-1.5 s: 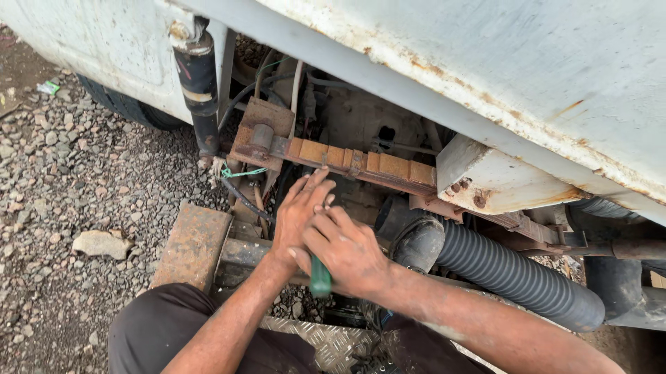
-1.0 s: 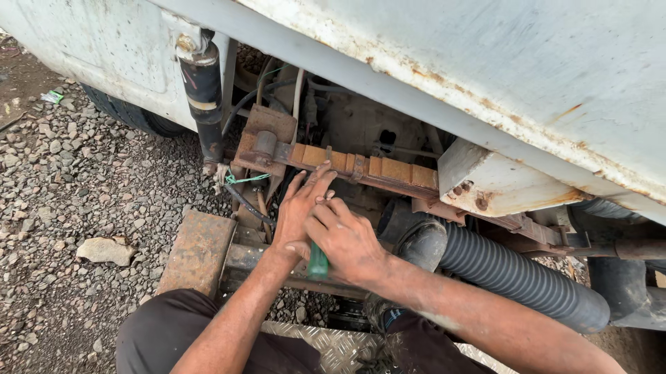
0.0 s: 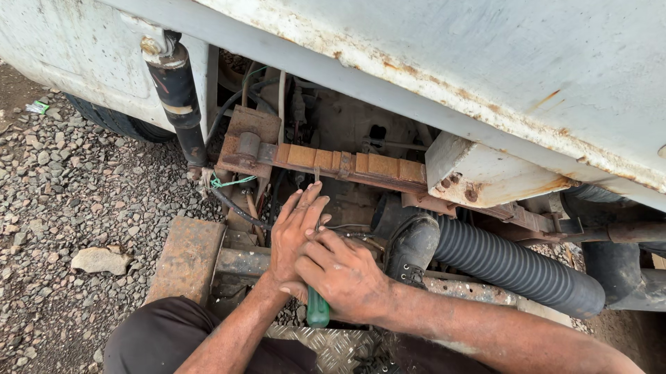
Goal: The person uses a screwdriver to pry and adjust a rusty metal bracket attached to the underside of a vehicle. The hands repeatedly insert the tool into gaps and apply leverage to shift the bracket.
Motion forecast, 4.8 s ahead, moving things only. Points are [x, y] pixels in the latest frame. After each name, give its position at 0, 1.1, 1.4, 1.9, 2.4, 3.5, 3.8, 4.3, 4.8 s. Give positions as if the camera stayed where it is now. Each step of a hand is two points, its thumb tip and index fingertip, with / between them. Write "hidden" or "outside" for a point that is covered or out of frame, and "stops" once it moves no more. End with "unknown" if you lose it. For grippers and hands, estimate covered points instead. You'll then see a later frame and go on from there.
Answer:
green-handled flathead screwdriver: [317, 255] [326, 255] [327, 239] [326, 259] [314, 258] [332, 229] [335, 231] [332, 228] [351, 256]
left hand: [327, 215]/[323, 196] [334, 220]/[331, 198] [334, 214]/[333, 191] [331, 229]/[331, 204] [322, 228]/[322, 209] [313, 223]/[315, 209] [314, 224]/[316, 210] [320, 224]/[322, 209] [341, 240]/[350, 214]
right hand: [282, 294]/[306, 269] [295, 285]/[319, 266] [303, 267]/[320, 253] [296, 304]/[316, 277] [294, 317]/[306, 292] [366, 253]/[359, 228] [366, 251]/[361, 233] [366, 248]/[348, 235] [344, 255]/[343, 277]

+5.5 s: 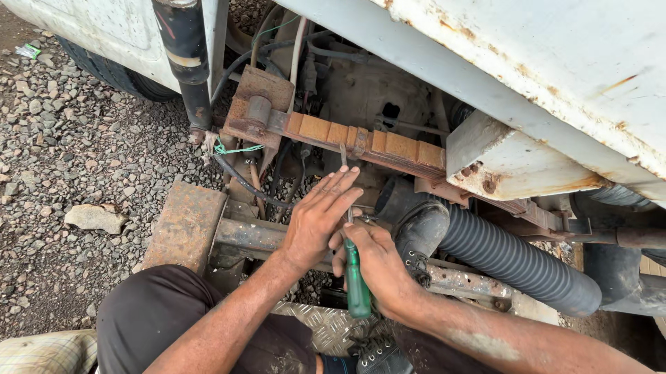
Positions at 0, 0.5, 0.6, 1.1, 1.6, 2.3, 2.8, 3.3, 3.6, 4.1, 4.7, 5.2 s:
green-handled flathead screwdriver: [351, 235] [344, 235] [342, 233] [341, 220] [338, 207] [337, 230] [339, 216] [339, 203] [337, 218] [338, 210] [343, 234] [347, 232]
left hand: [346, 220]/[356, 186] [346, 215]/[353, 188] [346, 213]/[351, 187] [348, 195]/[355, 171] [341, 194]/[351, 167] [340, 211]/[346, 186] [338, 198]/[346, 173] [338, 190]/[345, 165] [335, 199]/[343, 174] [336, 199]/[343, 173] [337, 210]/[345, 185] [337, 214]/[346, 184]
right hand: [350, 223]/[335, 245] [346, 220]/[330, 245] [344, 220]/[328, 245] [343, 203]/[330, 225] [340, 194]/[328, 217] [338, 210]/[325, 239] [340, 199]/[327, 224] [341, 188]/[330, 213] [337, 198]/[325, 225] [339, 197]/[326, 222] [343, 214]/[333, 243] [346, 214]/[338, 244]

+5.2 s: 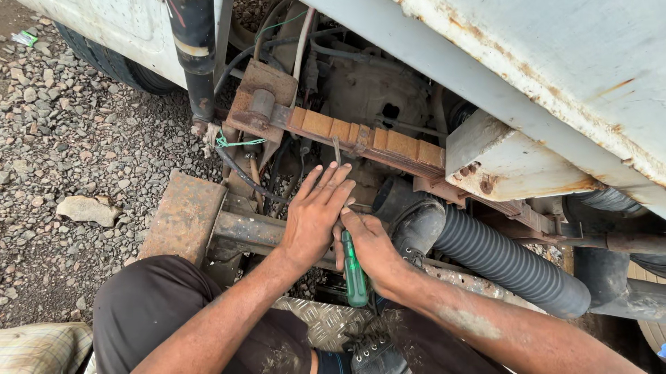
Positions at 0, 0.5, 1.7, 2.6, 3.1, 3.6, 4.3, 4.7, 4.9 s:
green-handled flathead screwdriver: [346, 229] [343, 211] [378, 208] [424, 244] [442, 268] [391, 285] [344, 235] stops
left hand: [336, 210]/[346, 181] [337, 200]/[348, 167] [328, 190]/[328, 165] [173, 322]/[122, 288] [179, 310]/[121, 287] [155, 318]/[109, 285] [135, 281]/[111, 254] [110, 262]/[94, 237] [111, 259]/[97, 234]
right hand: [345, 210]/[336, 239] [344, 195]/[331, 224] [373, 201]/[368, 228] [415, 259]/[411, 252] [442, 283]/[422, 273] [392, 287]/[376, 294] [349, 222]/[334, 225] [346, 216]/[338, 200] [348, 215]/[342, 196]

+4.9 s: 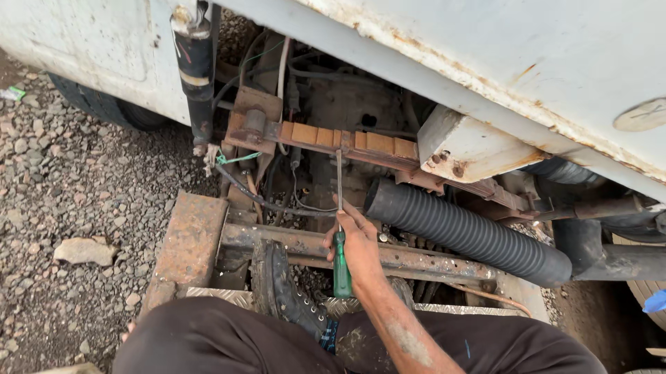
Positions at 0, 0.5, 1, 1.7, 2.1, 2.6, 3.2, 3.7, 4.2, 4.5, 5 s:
green-handled flathead screwdriver: [339, 226] [338, 219] [336, 226] [338, 216] [337, 202] [344, 214] [341, 201] [338, 216] [330, 227] [325, 234] [341, 223]
left hand: [130, 277]/[114, 256] [46, 232]/[38, 197] [328, 159]/[334, 177] [342, 156]/[345, 179] [343, 154]/[345, 178] [342, 163]/[342, 185] [341, 155]/[339, 173] [340, 166]/[334, 183] [335, 177]/[327, 198] [333, 185]/[324, 204] [335, 170]/[336, 183]
right hand: [342, 211]/[334, 196] [344, 208]/[323, 202] [341, 208]/[333, 220] [344, 194]/[340, 215] [342, 182]/[340, 201] [346, 193]/[347, 213] [345, 183]/[346, 203] [341, 200]/[342, 220] [337, 224]/[327, 247] [329, 232]/[322, 257] [349, 232]/[341, 250]

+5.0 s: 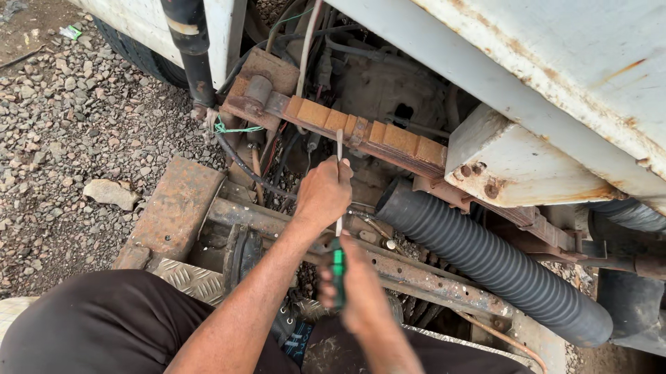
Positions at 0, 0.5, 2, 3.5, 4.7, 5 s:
green-handled flathead screwdriver: [339, 223] [387, 227] [366, 221] [362, 214] stops
left hand: [345, 162]/[345, 177] [369, 166]/[376, 185] [366, 154]/[369, 181] [362, 152]/[365, 179] stops
right hand: [346, 236]/[333, 254] [394, 247]/[389, 224] [383, 225]/[363, 230] [378, 219]/[359, 226] stops

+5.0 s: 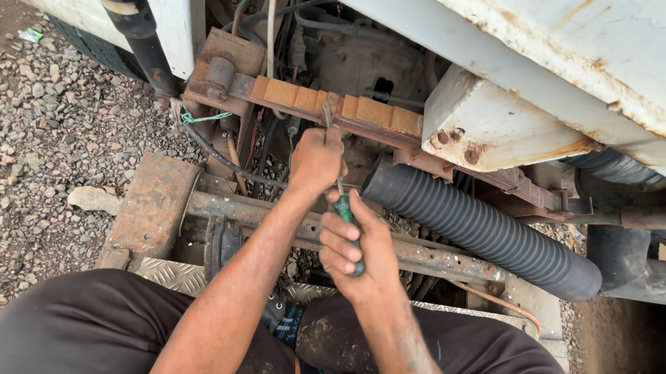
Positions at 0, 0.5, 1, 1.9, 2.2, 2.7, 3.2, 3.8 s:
green-handled flathead screwdriver: [341, 191] [333, 205] [337, 203] [332, 201] [328, 211] [320, 201] [319, 191] [331, 168]
left hand: [335, 127]/[341, 157] [330, 136]/[335, 168] [336, 139]/[339, 173] [331, 140]/[337, 171] [336, 145]/[340, 175] [328, 142]/[333, 162] [334, 137]/[336, 161] [317, 116]/[327, 135]
right hand: [356, 196]/[337, 202] [350, 207]/[329, 215] [351, 211]/[331, 218] [343, 212]/[324, 220] [336, 215]/[317, 226] [327, 198]/[313, 211] [326, 183]/[310, 201] [338, 216]/[352, 184]

